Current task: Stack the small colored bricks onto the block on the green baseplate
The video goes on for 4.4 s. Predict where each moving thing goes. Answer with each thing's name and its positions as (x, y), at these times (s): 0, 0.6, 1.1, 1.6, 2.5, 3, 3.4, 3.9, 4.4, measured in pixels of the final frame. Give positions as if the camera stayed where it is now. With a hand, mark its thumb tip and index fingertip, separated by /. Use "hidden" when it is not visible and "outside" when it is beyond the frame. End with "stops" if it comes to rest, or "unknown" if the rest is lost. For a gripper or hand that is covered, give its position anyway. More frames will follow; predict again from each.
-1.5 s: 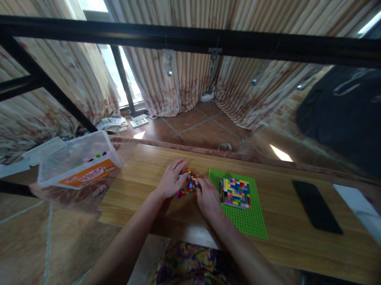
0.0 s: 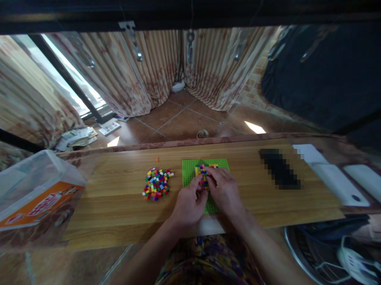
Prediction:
small orange brick: (157, 159) (157, 159) (157, 159) (157, 159) (157, 159) (177, 167) (199, 176) hidden hidden
left hand: (206, 192)/(206, 177) (207, 190)/(211, 177) (208, 190)/(209, 177) (209, 191)/(207, 177) (151, 161)/(152, 158) unknown
right hand: (209, 176)/(202, 169) (211, 175)/(203, 168) (212, 173)/(213, 164) (210, 172)/(211, 164) (211, 169)/(212, 164) (225, 168)/(221, 166) (226, 169)/(220, 167) (223, 171)/(219, 167) (223, 171)/(218, 167)

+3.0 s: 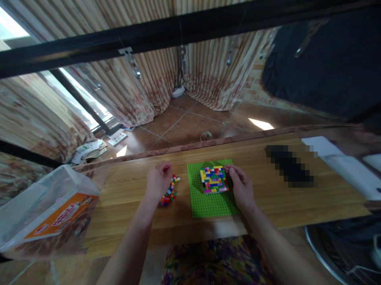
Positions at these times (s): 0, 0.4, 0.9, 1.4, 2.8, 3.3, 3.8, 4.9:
small orange brick: (182, 172) (204, 179) hidden hidden hidden hidden hidden hidden
small white brick: (178, 179) (178, 179) (178, 179) (178, 179) (178, 179) (178, 179) (178, 179) (203, 193)
right hand: (231, 169)/(226, 167) (231, 170)/(226, 168) (229, 171)/(224, 168) (228, 172)/(223, 168) (211, 174)/(216, 163) (222, 169)/(219, 166) (223, 172)/(220, 169) (206, 195)/(201, 195)

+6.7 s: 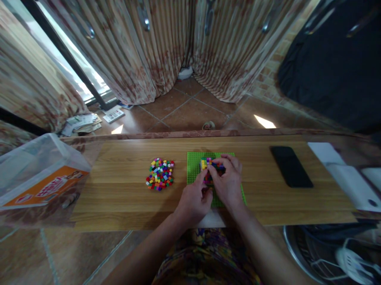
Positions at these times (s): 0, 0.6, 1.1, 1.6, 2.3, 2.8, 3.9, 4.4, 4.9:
small yellow brick: hidden (199, 181) (201, 188) (207, 169) hidden hidden hidden hidden hidden
small green brick: hidden hidden hidden hidden hidden hidden (200, 187) (202, 190) (213, 179)
left hand: (210, 192)/(210, 169) (199, 187)/(197, 171) (201, 190)/(202, 177) (200, 185)/(199, 170) (201, 187)/(203, 169) (202, 188)/(203, 170) (199, 191)/(199, 171) (202, 195)/(204, 186) (200, 190)/(200, 178)
right hand: (211, 165)/(213, 163) (217, 173)/(212, 170) (207, 188)/(202, 185) (208, 169)/(204, 167) (207, 167)/(205, 168) (211, 163)/(211, 157) (211, 187)/(205, 179) (207, 193)/(202, 191) (215, 180)/(213, 179)

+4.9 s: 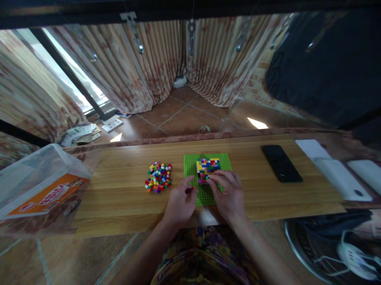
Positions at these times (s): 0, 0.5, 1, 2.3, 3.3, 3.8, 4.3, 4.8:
small red-orange brick: hidden hidden hidden (194, 186) (202, 172) hidden hidden hidden
left hand: (196, 190)/(196, 178) (198, 190)/(199, 173) (199, 192)/(199, 171) (195, 189)/(194, 173) (198, 186)/(199, 172) (199, 189)/(199, 172) (196, 188)/(198, 171) (194, 190)/(202, 170)
right hand: (209, 179)/(207, 178) (201, 172)/(199, 171) (202, 173)/(198, 172) (203, 188)/(196, 183) (203, 171)/(202, 171) (204, 172)/(201, 171) (208, 173)/(204, 169) (217, 160)/(212, 155)

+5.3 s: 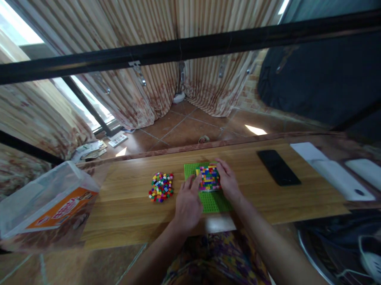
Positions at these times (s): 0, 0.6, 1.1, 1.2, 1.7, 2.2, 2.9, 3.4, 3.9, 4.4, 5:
small orange brick: hidden hidden hidden hidden hidden hidden hidden (186, 199) (211, 179) hidden hidden
left hand: (194, 193)/(200, 174) (200, 170)/(204, 169) (197, 175)/(198, 169) (186, 187)/(186, 177) (156, 209)/(153, 194) (163, 206)/(159, 192) (164, 202)/(163, 188) (169, 202)/(170, 192) (191, 198)/(192, 186) (196, 182)/(194, 172) (201, 177)/(199, 166)
right hand: (217, 164)/(213, 160) (215, 164)/(208, 167) (209, 169)/(209, 164) (203, 177)/(204, 170) (172, 197)/(169, 194) (177, 191)/(173, 186) (175, 188)/(174, 191) (186, 199)/(183, 199) (214, 183)/(210, 179) (205, 178)/(202, 177) (205, 178)/(204, 172)

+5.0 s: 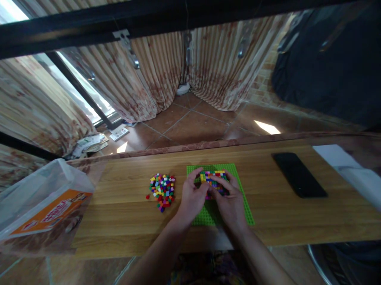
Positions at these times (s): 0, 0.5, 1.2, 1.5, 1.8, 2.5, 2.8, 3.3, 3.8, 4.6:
small orange brick: hidden hidden hidden hidden hidden (175, 203) (183, 210) (206, 200) (211, 184) (218, 182)
left hand: (207, 184)/(205, 169) (207, 184)/(205, 170) (209, 184)/(204, 170) (188, 193)/(185, 177) (158, 212)/(151, 196) (167, 206)/(163, 186) (181, 214)/(188, 212) (195, 212)/(199, 209) (195, 207)/(198, 205) (194, 208)/(198, 205)
right hand: (212, 186)/(211, 178) (212, 187)/(211, 178) (219, 201)/(215, 195) (198, 215)/(191, 210) (178, 205)/(172, 197) (181, 205)/(176, 198) (187, 214)/(182, 205) (216, 210)/(206, 202) (215, 188)/(211, 185) (220, 186)/(217, 181)

